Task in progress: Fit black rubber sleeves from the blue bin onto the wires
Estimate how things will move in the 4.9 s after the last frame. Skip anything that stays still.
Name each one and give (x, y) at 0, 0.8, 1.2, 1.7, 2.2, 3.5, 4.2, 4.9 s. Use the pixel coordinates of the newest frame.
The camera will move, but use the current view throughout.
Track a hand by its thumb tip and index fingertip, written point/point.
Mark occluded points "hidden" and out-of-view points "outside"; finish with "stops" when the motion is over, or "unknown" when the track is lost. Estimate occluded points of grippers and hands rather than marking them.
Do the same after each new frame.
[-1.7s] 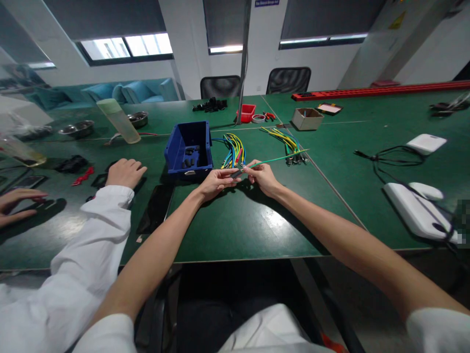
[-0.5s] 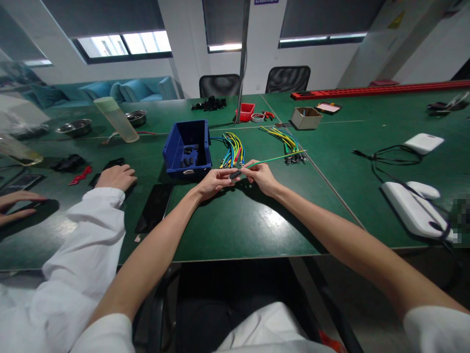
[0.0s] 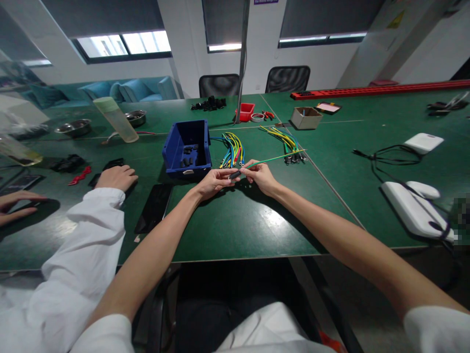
yellow-green wire: (272, 159) (270, 158) (269, 158) (269, 158) (269, 159) (261, 147) (245, 146) (246, 146)
left hand: (233, 185)/(238, 171) (233, 184)/(239, 171) (233, 183)/(239, 171) (233, 183)/(239, 170) (234, 183)/(239, 171) (235, 178)/(239, 176) (240, 181)/(239, 185) (239, 181)/(240, 184)
right hand: (241, 170)/(244, 171) (241, 169)/(244, 171) (241, 169)/(244, 171) (241, 169)/(243, 170) (240, 169)/(244, 170) (240, 171)/(242, 164) (240, 171)/(238, 163) (238, 173)/(241, 170)

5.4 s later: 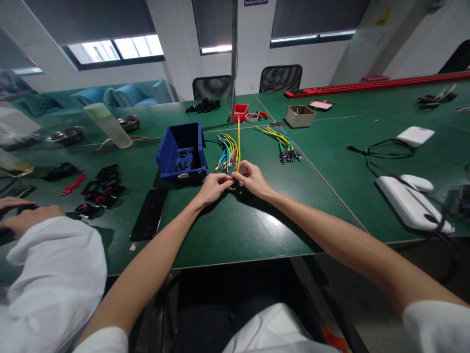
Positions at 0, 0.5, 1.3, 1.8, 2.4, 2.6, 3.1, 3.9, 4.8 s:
yellow-green wire: (239, 147) (238, 147) (235, 145) (213, 141) (225, 140) (230, 137) (241, 140) (269, 132) (285, 126)
left hand: (234, 182)/(236, 185) (233, 182)/(234, 183) (229, 183)/(234, 188) (227, 175)/(225, 184) (230, 178)/(227, 186) (230, 177)/(229, 182) (199, 161)/(199, 162) (201, 163)/(195, 169) (194, 168)/(195, 163)
right hand: (233, 174)/(236, 172) (231, 177)/(234, 172) (229, 179)/(231, 173) (230, 181)/(226, 175) (232, 180)/(232, 177) (233, 178)/(233, 176) (239, 171)/(240, 171) (271, 164)/(271, 164) (289, 153)/(289, 145)

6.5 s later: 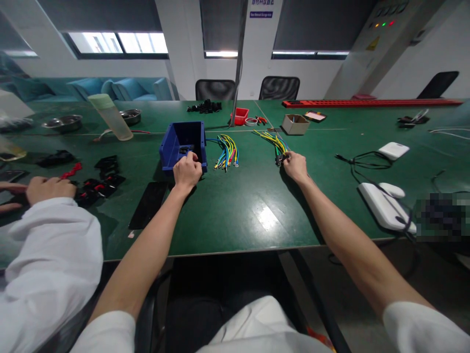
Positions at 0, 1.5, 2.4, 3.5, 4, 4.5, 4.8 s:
left hand: (196, 163)/(196, 159) (191, 157)/(195, 153) (272, 166)/(275, 168) (279, 168)/(280, 173) (284, 173)/(283, 175) (275, 173)/(276, 173) (235, 177)/(234, 177)
right hand: (287, 160)/(285, 155) (272, 160)/(272, 159) (234, 154)/(239, 155) (240, 153)/(242, 156) unknown

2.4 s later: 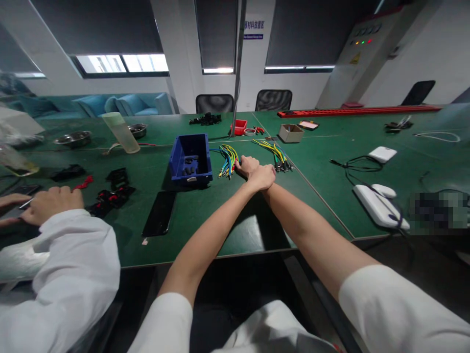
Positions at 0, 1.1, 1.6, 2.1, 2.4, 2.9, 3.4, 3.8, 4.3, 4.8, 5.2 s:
blue wire: hidden hidden hidden hidden hidden hidden hidden (226, 150) (231, 145) (229, 142) (238, 142)
left hand: (274, 173)/(276, 174) (280, 174)/(281, 179) (285, 179)/(283, 180) (276, 179)/(277, 179) (240, 184)/(239, 184) (227, 180)/(229, 178) (227, 176)/(228, 177) (226, 177)/(229, 174) (227, 179)/(227, 175) stops

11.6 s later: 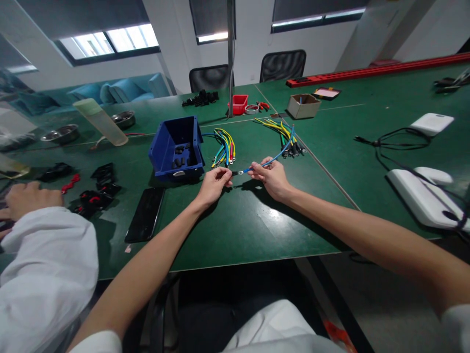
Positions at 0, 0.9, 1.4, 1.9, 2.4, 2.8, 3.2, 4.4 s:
left hand: (234, 173)/(232, 175) (235, 174)/(233, 174) (234, 175)/(233, 173) (235, 178)/(236, 173) (235, 180)/(236, 174) (233, 180)/(236, 175) (234, 179)/(237, 174) (237, 184)/(241, 174)
right hand: (253, 164)/(263, 165) (253, 165)/(263, 166) (252, 165)/(262, 166) (251, 166)/(261, 167) (250, 167)/(260, 168) (249, 169)/(259, 168) stops

